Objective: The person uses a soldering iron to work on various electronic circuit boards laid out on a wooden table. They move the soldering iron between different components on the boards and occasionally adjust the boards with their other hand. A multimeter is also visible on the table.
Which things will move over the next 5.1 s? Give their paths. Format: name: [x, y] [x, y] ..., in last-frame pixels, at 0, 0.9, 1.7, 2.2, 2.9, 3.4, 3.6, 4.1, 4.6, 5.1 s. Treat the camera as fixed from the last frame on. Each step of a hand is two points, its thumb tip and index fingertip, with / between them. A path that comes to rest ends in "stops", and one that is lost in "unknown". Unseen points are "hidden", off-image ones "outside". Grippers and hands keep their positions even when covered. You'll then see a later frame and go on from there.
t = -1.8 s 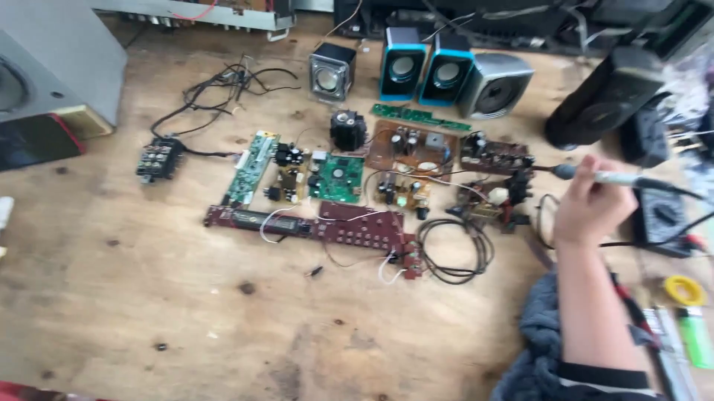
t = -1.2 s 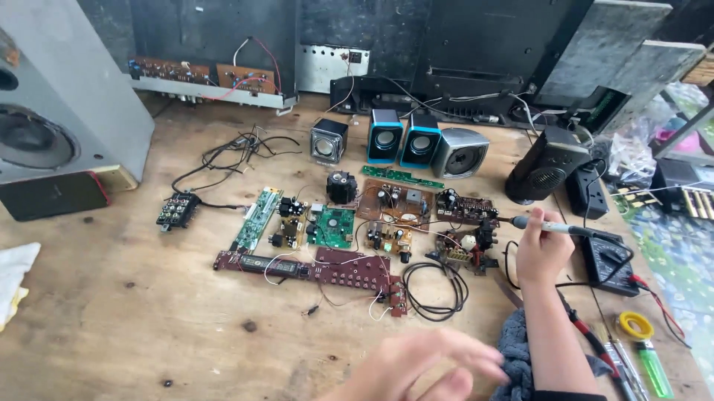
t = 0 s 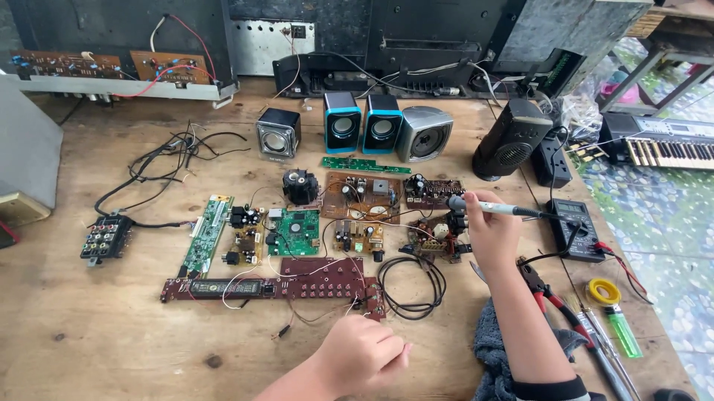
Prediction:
grey and white soldering iron: [486, 207] [480, 212] [481, 213] [481, 213] [480, 213] [479, 212] [479, 212] [513, 209] [502, 209] [496, 211]
right hand: [469, 194]/[463, 201] [457, 201]/[452, 204] [459, 201]/[453, 206] [459, 202]/[453, 207] [458, 201]/[452, 207] [456, 201]/[452, 208] [458, 201]/[454, 205] [512, 193]/[486, 214] [493, 197]/[473, 220] [483, 199]/[472, 223]

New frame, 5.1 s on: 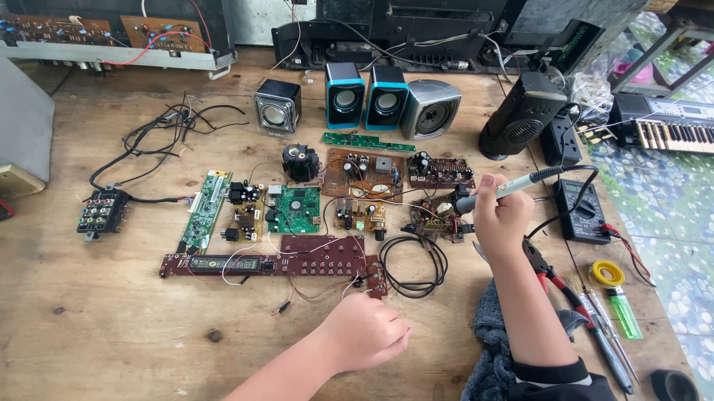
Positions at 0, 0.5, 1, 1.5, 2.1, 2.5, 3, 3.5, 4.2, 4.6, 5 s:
grey and white soldering iron: [502, 190] [499, 191] [496, 192] [496, 192] [496, 194] [497, 193] [498, 192] [502, 190] [519, 197] [462, 208] [448, 210]
right hand: [489, 177]/[477, 203] [486, 177]/[473, 203] [484, 178]/[477, 205] [486, 178]/[474, 201] [486, 179]/[472, 202] [487, 179]/[471, 200] [489, 178]/[471, 200] [490, 178]/[469, 201] [522, 177]/[490, 194] [433, 198]/[431, 203] [418, 203]/[417, 204]

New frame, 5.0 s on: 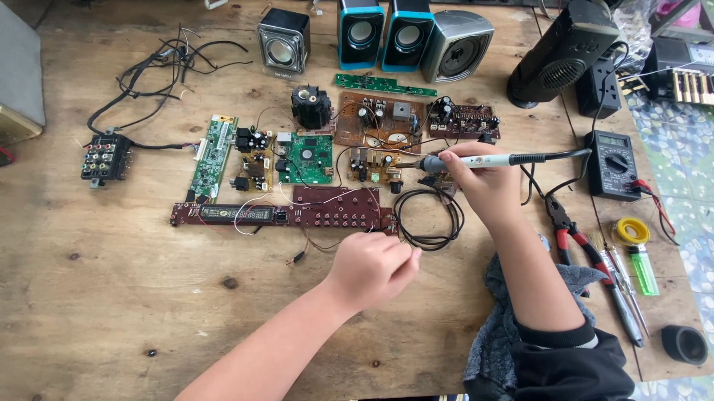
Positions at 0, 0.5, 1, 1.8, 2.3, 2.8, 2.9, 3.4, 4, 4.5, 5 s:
grey and white soldering iron: [474, 162] [469, 169] [460, 175] [463, 171] [463, 171] [464, 172] [464, 171] [482, 170] [478, 172] [480, 173] [474, 175]
left hand: [414, 257]/[399, 269] [351, 191]/[357, 187] [349, 200]/[355, 180] [349, 203]/[359, 186] [350, 201]/[358, 188] [350, 202]/[360, 187] [351, 201]/[361, 188] [351, 202]/[360, 188] [373, 204]/[359, 187] [372, 211]/[358, 188] [372, 210]/[358, 189]
right hand: [442, 154]/[440, 155] [437, 161]/[434, 162] [424, 168]/[423, 164] [427, 165]/[427, 163] [427, 166]/[428, 162] [429, 167]/[428, 163] [429, 167]/[428, 163] [439, 164]/[440, 163] [446, 163]/[439, 183] stops

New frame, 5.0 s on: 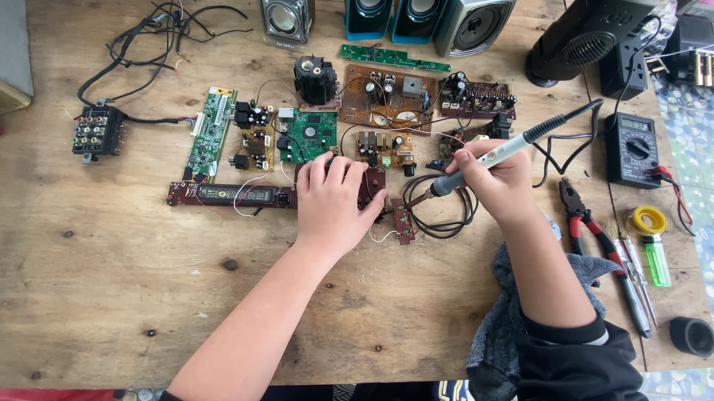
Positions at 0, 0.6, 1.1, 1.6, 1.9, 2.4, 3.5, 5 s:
grey and white soldering iron: [489, 159] [485, 160] [483, 162] [481, 164] [480, 165] [480, 165] [578, 135] [541, 120]
left hand: [377, 194]/[363, 171] [385, 202]/[363, 170] [387, 202]/[363, 170] [381, 198]/[363, 171] [374, 187]/[364, 171] [348, 189]/[364, 169] [373, 181]/[365, 166] unknown
right hand: [455, 147]/[449, 169] [450, 150]/[447, 172] [444, 152]/[447, 176] [442, 155]/[449, 180] [442, 155]/[449, 180] [441, 157]/[448, 182] [564, 106]/[538, 129] [525, 93]/[522, 103]

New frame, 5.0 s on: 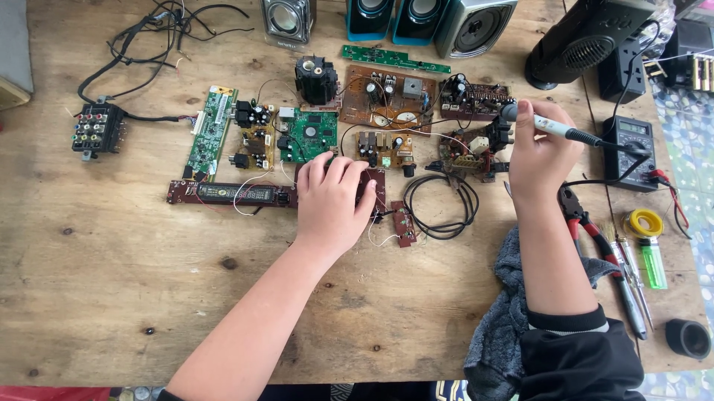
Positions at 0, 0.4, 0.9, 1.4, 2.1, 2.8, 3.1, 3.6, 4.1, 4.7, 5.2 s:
grey and white soldering iron: [541, 123] [540, 123] [540, 122] [540, 123] [540, 123] [539, 123] [539, 123] [538, 123] [539, 124] [563, 129] [500, 129]
right hand: [525, 96]/[522, 106] [525, 96]/[522, 106] [524, 97]/[522, 107] [525, 98]/[520, 107] [524, 98]/[520, 107] [524, 97]/[521, 105] [523, 98]/[520, 105] [523, 98]/[520, 105] [523, 99]/[519, 107] [558, 107]/[541, 110] [473, 119]/[477, 110]

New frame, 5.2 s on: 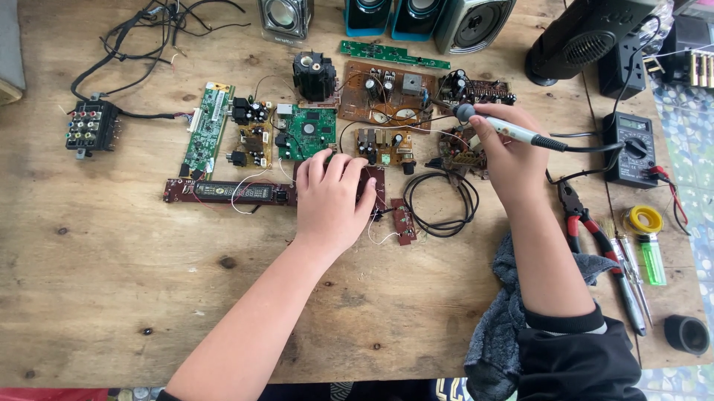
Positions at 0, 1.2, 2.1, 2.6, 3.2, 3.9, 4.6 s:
grey and white soldering iron: [500, 126] [496, 129] [495, 130] [494, 131] [498, 130] [488, 147] [465, 157]
right hand: [473, 115]/[477, 107] [468, 118]/[470, 109] [468, 118]/[468, 110] [468, 118]/[468, 110] [468, 118]/[470, 110] [467, 129]/[452, 140] [430, 145]/[428, 144]

